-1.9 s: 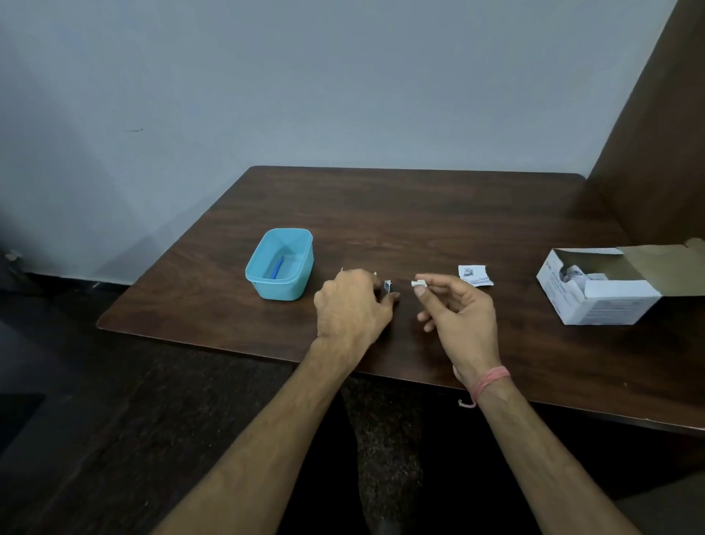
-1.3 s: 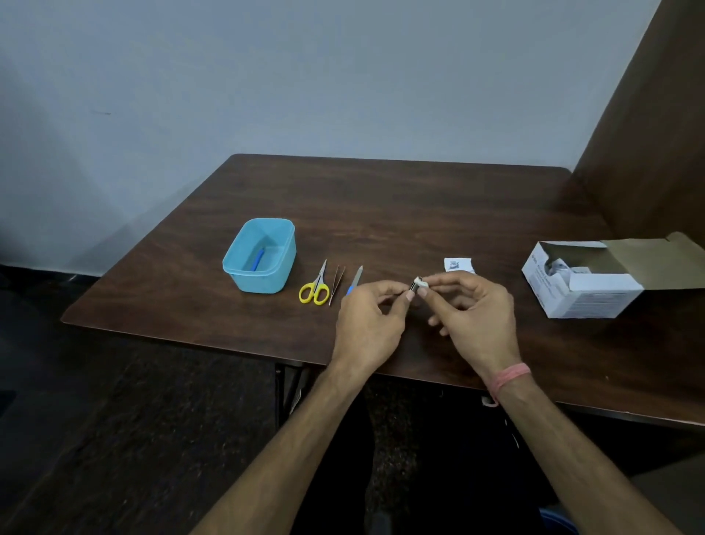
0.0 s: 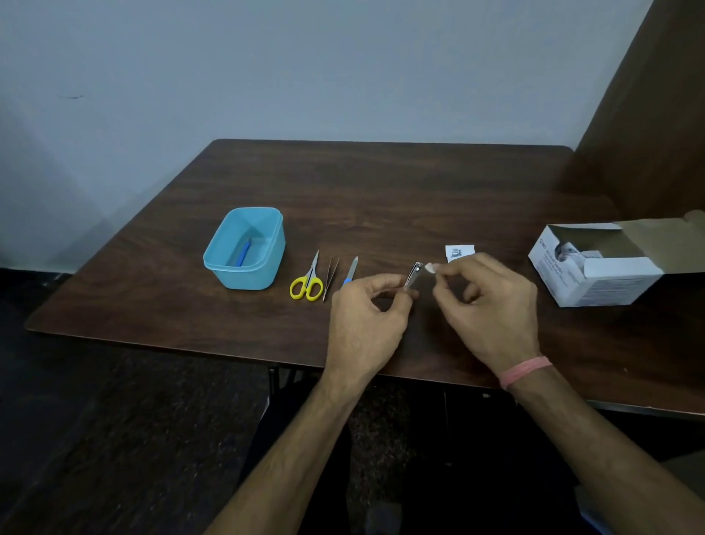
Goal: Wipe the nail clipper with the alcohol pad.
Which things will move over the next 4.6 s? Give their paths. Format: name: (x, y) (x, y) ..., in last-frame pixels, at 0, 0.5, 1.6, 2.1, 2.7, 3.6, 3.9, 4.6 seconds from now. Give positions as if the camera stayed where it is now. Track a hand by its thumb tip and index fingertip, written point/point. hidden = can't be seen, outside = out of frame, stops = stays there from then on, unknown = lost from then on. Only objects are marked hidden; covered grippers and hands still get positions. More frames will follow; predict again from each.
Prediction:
small metal nail clipper: (413, 275) (413, 277) (416, 277) (414, 274) (415, 274) (407, 288) (408, 285) (418, 282)
small white alcohol pad: (431, 267) (415, 280) (412, 278) (413, 274) (408, 278) (409, 280) (410, 278) (422, 277)
right hand: (446, 278)/(445, 276) (427, 289)/(424, 289) (427, 290)/(421, 284) (433, 283)/(422, 277) (431, 286)/(418, 279) (425, 281)/(419, 277) (427, 279)/(423, 274) (426, 287)/(433, 283)

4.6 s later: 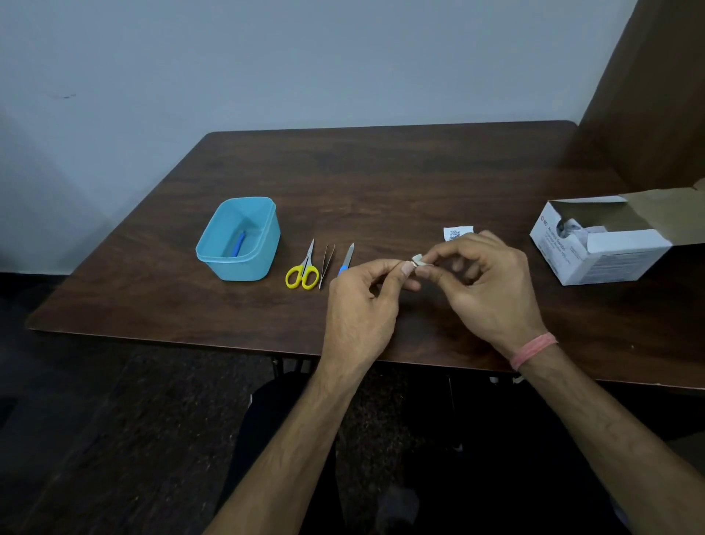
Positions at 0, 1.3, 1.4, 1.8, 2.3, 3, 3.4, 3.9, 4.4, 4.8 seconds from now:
small metal nail clipper: (414, 265) (412, 254) (420, 257) (425, 266) (416, 296) (415, 264) (414, 264) (410, 273) stops
small white alcohol pad: (419, 259) (432, 251) (441, 248) (450, 246) (418, 263) (411, 264) (411, 266) (416, 264) stops
left hand: (402, 264)/(414, 267) (394, 261)/(405, 277) (400, 267)/(409, 278) (408, 275)/(416, 287) (414, 280)/(418, 287) (408, 281)/(414, 266) (406, 283)/(413, 273) (406, 284)/(414, 277) (410, 283)/(417, 277) (409, 283)/(420, 278)
right hand: (423, 270)/(430, 265) (436, 257)/(444, 254) (442, 253)/(450, 251) (447, 249)/(457, 247) (427, 270)/(425, 266) (432, 271)/(423, 264) (431, 275)/(421, 266) (432, 272)/(428, 271) stops

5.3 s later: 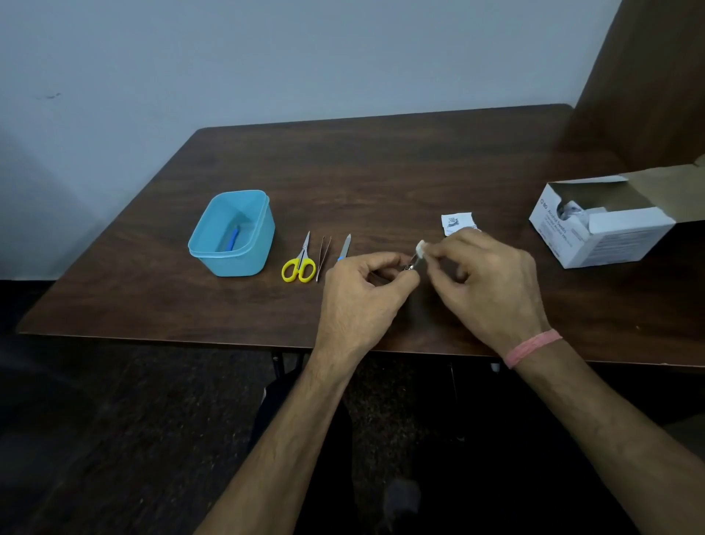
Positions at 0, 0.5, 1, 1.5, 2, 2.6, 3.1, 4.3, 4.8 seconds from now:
small white alcohol pad: (421, 248) (433, 253) (430, 257) (434, 251) (423, 260) (420, 258) (426, 255) (412, 264) (419, 259)
left hand: (410, 271)/(417, 265) (419, 261)/(409, 255) (421, 262)/(402, 260) (421, 264)/(408, 263) (422, 269)/(416, 271) (418, 269)/(412, 275) (422, 275)/(417, 269) (397, 272)/(384, 232) (400, 270)/(368, 226)
right hand: (432, 253)/(432, 257) (428, 267)/(429, 264) (428, 273)/(427, 273) (443, 258)/(439, 252) (436, 265)/(429, 261) (433, 264)/(428, 257) (437, 257)/(437, 252) (426, 276)/(417, 270) (433, 270)/(428, 270)

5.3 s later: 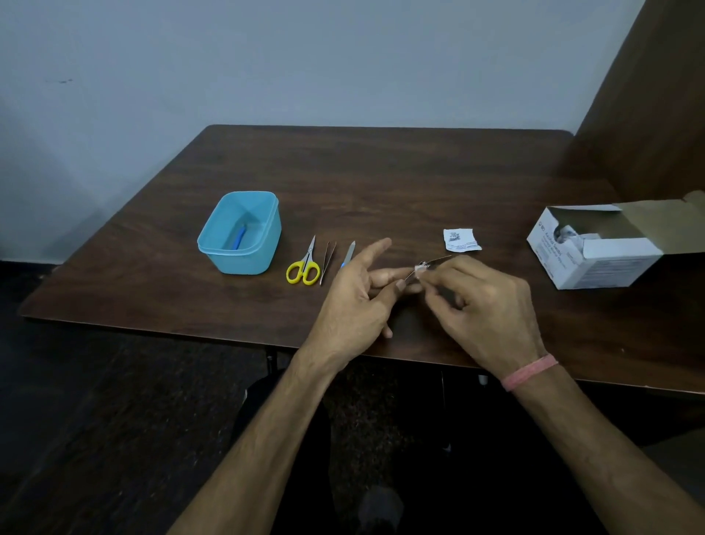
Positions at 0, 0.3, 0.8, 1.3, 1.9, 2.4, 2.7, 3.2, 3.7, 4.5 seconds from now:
left hand: (400, 280)/(381, 237) (401, 280)/(391, 242) (403, 276)/(402, 249) (417, 289)/(410, 257) (415, 288)/(412, 263) (413, 293)/(412, 264) (413, 294)/(415, 263) (407, 296)/(413, 263) (416, 292)/(420, 266) (410, 289)/(421, 260)
right hand: (432, 281)/(426, 277) (434, 278)/(429, 276) (432, 281)/(422, 276) (437, 273)/(431, 270) (438, 272)/(430, 267) (429, 283)/(420, 275) (430, 281)/(422, 273) (429, 283)/(421, 275) (429, 281)/(425, 275) (445, 266)/(437, 262)

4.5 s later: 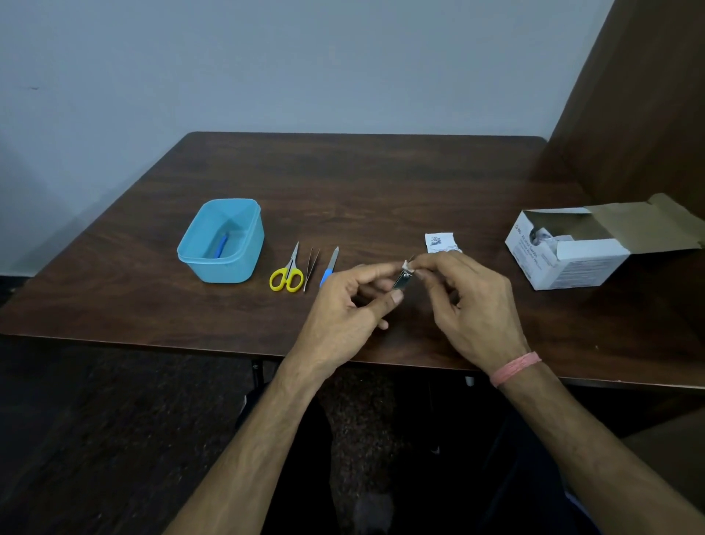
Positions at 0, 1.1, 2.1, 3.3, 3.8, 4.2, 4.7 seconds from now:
small white alcohol pad: (407, 266) (402, 268) (411, 262) (415, 266) (410, 266) (419, 258) (404, 270)
right hand: (427, 269)/(419, 266) (420, 273)/(412, 266) (428, 270)/(424, 263) (433, 272)/(429, 266) (429, 275)/(420, 267) (436, 270)/(432, 260) (421, 278)/(414, 269)

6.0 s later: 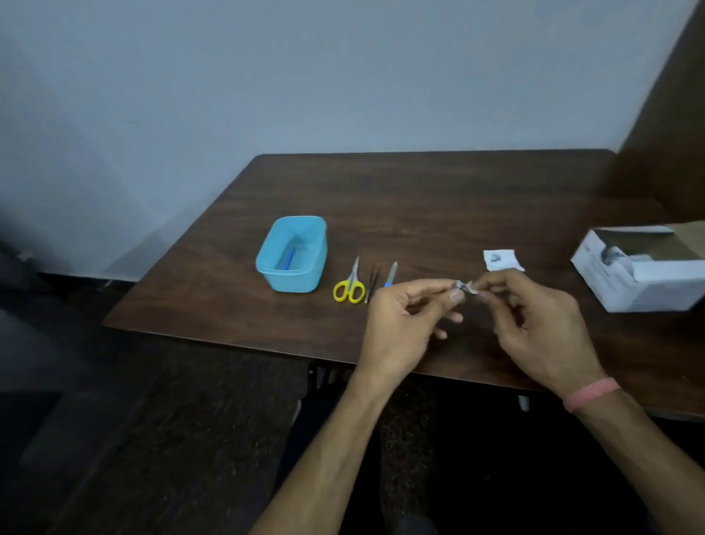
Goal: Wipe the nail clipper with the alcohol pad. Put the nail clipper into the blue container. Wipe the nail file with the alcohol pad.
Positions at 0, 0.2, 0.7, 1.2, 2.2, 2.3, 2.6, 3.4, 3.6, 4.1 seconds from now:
small metal nail clipper: (459, 287) (450, 278) (412, 266) (274, 233) hidden hidden hidden hidden hidden hidden
small white alcohol pad: (470, 288) (459, 289) (429, 288) (407, 298) (418, 293) (429, 286) (476, 281) stops
nail file with blue handle: (390, 277) (390, 277) (390, 277) (390, 277) (390, 277) (390, 277) (386, 280) (447, 301) (449, 282) (456, 287)
left hand: (452, 294)/(453, 284) (440, 282)/(446, 272) (405, 268)/(415, 266) (274, 232)/(269, 240) (402, 287)/(391, 280) (406, 284)/(394, 281) (399, 284)/(385, 276) (441, 296)/(438, 297) (443, 287)/(444, 287) (451, 301)/(442, 291)
right hand: (488, 296)/(481, 288) (471, 298)/(465, 289) (439, 298)/(434, 289) (411, 302)/(415, 302) (424, 298)/(428, 300) (436, 292)/(439, 293) (485, 287)/(490, 288) (483, 288)/(493, 294) (486, 292)/(495, 293) (483, 285)/(481, 283)

